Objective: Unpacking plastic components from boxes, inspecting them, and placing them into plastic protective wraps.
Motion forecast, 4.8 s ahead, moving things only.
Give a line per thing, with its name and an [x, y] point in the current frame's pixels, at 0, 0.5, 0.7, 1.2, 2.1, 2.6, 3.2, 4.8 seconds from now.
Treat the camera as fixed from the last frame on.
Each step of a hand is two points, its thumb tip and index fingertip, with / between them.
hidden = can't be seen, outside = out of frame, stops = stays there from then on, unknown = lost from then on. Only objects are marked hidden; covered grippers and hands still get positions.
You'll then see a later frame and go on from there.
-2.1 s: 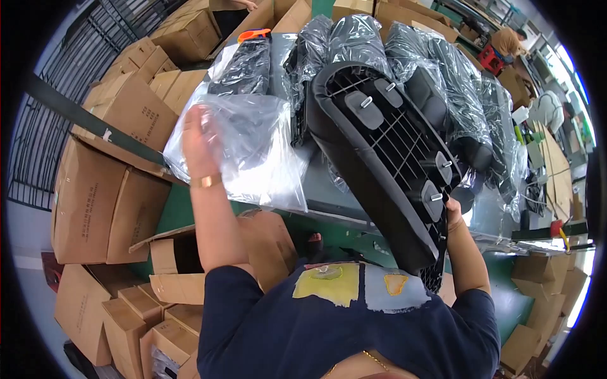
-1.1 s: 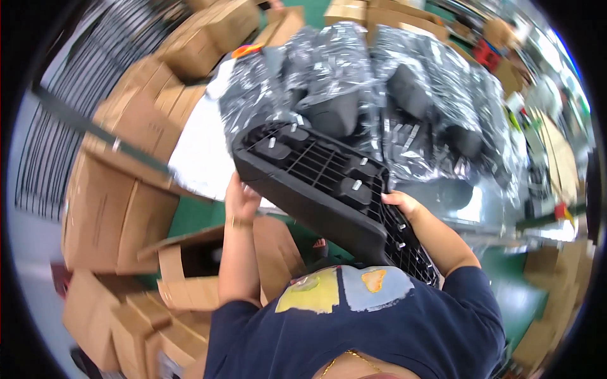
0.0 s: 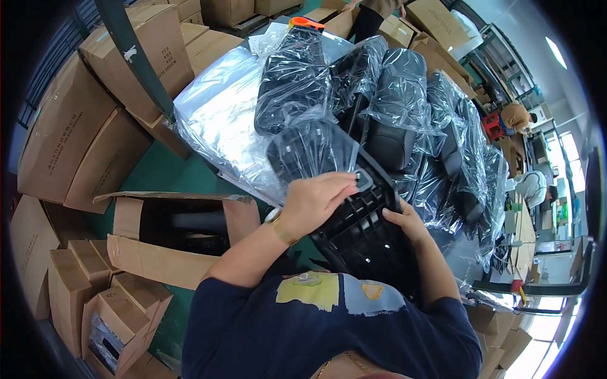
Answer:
black seat with ribbed base: [346, 199] [353, 228] [368, 242] [355, 257] [353, 224] [476, 180] [446, 110] [446, 110]
clear plastic bag: [308, 152] [335, 211] [367, 235] [360, 261] [409, 271] [480, 172] [445, 95] [445, 95]
long open cardboard box: [180, 235] [180, 235] [180, 235] [180, 235] [180, 235] [180, 235] [185, 255] [174, 254]
left hand: [353, 191]/[351, 185] [397, 246]/[385, 245] [398, 293]/[388, 290] [384, 278]/[381, 285] [436, 352]/[432, 349] [408, 304]/[405, 301] [247, 294]/[245, 292] [235, 248]/[234, 244]
right hand: [384, 212]/[380, 196] [389, 241]/[384, 226] [399, 250]/[395, 233] [380, 232]/[364, 227] [395, 313]/[396, 297] [459, 235]/[459, 230] [393, 219]/[387, 214] [303, 259]/[295, 261]

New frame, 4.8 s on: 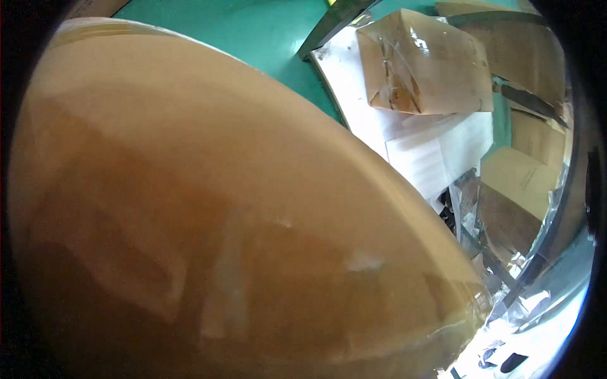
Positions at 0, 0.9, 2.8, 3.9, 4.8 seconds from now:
black seat with ribbed base: hidden [125, 277] outside [491, 363] [480, 376]
left hand: [257, 184]/[258, 173] [108, 312]/[105, 295] outside outside/[465, 377] [528, 297]/[525, 286]
right hand: [414, 351]/[403, 352] [379, 370]/[394, 349] [441, 345]/[441, 340] outside/[474, 377] outside

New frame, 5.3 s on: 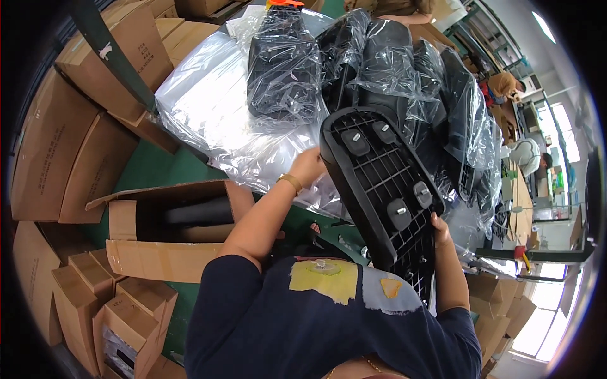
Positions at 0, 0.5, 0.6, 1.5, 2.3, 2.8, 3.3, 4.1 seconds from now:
black seat with ribbed base: [384, 194] [316, 186] [305, 184] hidden [321, 192] [320, 182] [342, 202] [316, 174]
clear plastic bag: [289, 156] [300, 110] [293, 107] [271, 170] [263, 136] [279, 137] [309, 137] [316, 173]
left hand: [331, 169]/[326, 164] [275, 160]/[285, 148] [261, 156]/[272, 145] [234, 123]/[256, 129] [328, 136]/[321, 134] [292, 184]/[291, 168] [312, 161]/[317, 147] [273, 202]/[312, 171]
right hand: [431, 214]/[415, 207] [366, 173]/[343, 169] [356, 169]/[333, 168] unknown

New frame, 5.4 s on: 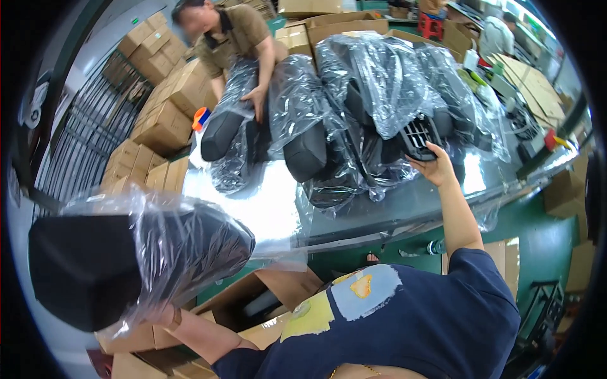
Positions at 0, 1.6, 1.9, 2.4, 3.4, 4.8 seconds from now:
black seat with ribbed base: [398, 99] [210, 137] [202, 141] hidden hidden hidden
clear plastic bag: [395, 87] [206, 127] [200, 133] hidden hidden hidden
black seat with ribbed base: [138, 261] [126, 252] [160, 208] [228, 145] stops
clear plastic bag: [180, 251] [159, 244] [170, 210] [228, 140] stops
long open cardboard box: [256, 305] [256, 305] [256, 305] [256, 305] [256, 305] [256, 322]
left hand: [135, 310]/[117, 302] [103, 250]/[112, 231] [113, 203]/[129, 188] [181, 145]/[189, 143] [228, 326]/[230, 309] [263, 320]/[257, 317]
right hand: [429, 143]/[417, 145] [253, 177]/[253, 176] [266, 239]/[255, 213] [259, 157]/[261, 156] [336, 376]/[329, 378] [275, 307]/[280, 306]

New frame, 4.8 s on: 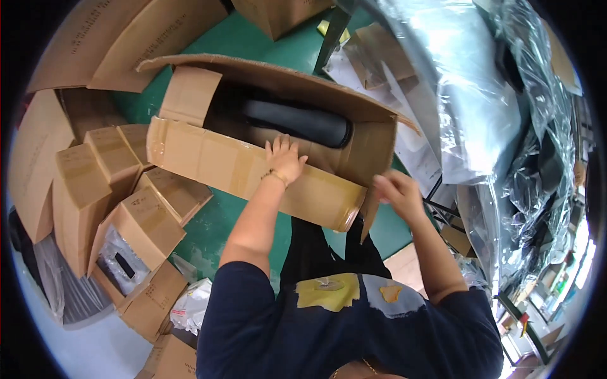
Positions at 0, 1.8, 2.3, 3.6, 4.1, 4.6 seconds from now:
black seat with ribbed base: [296, 121] [287, 166] [352, 203] [515, 234] [460, 242] [469, 253]
clear plastic bag: hidden hidden hidden [518, 129] [518, 129] [471, 92]
long open cardboard box: [275, 142] [272, 124] stops
left hand: [301, 156]/[293, 143] [290, 152]/[297, 133] [360, 226]/[379, 196] [480, 263]/[505, 244] [486, 276]/[486, 273] [479, 167]/[477, 158]
right hand: [377, 180]/[377, 183] [324, 231]/[336, 214] [433, 281]/[434, 278] [490, 310]/[514, 310] [462, 284]/[474, 255] [477, 309]/[477, 291]

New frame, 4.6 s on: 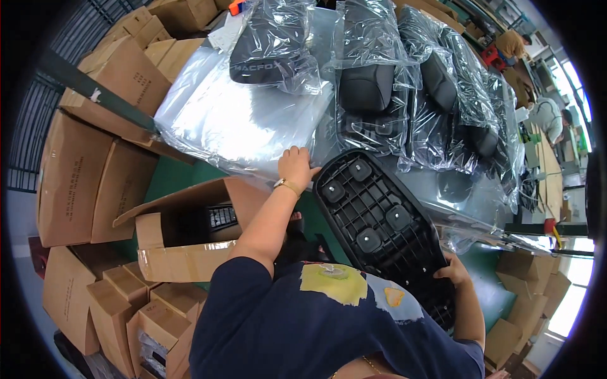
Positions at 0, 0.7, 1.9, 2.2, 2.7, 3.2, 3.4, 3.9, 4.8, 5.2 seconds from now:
black seat with ribbed base: [384, 232] [330, 190] [307, 154] [288, 155] [288, 155] [288, 155] [288, 155] [288, 155] [283, 145] [271, 125]
clear plastic bag: [251, 128] [193, 142] [214, 129] [201, 124] [209, 134] [206, 138] [207, 145] [121, 84] [208, 103] [211, 79]
left hand: [314, 164]/[305, 159] [150, 145]/[156, 144] [202, 165]/[206, 170] [184, 164]/[185, 161] [185, 164]/[184, 166] [180, 173]/[181, 166] [201, 158]/[198, 157] [99, 135]/[101, 136] [220, 155]/[215, 155] [211, 118]/[211, 127]
right hand: [438, 277]/[428, 259] [397, 224]/[380, 207] [338, 163]/[341, 140] [263, 128]/[264, 93] [229, 108]/[224, 102] [208, 101]/[211, 99] [181, 136]/[198, 129] [165, 36]/[173, 29] [255, 103]/[259, 94] [251, 50]/[262, 52]

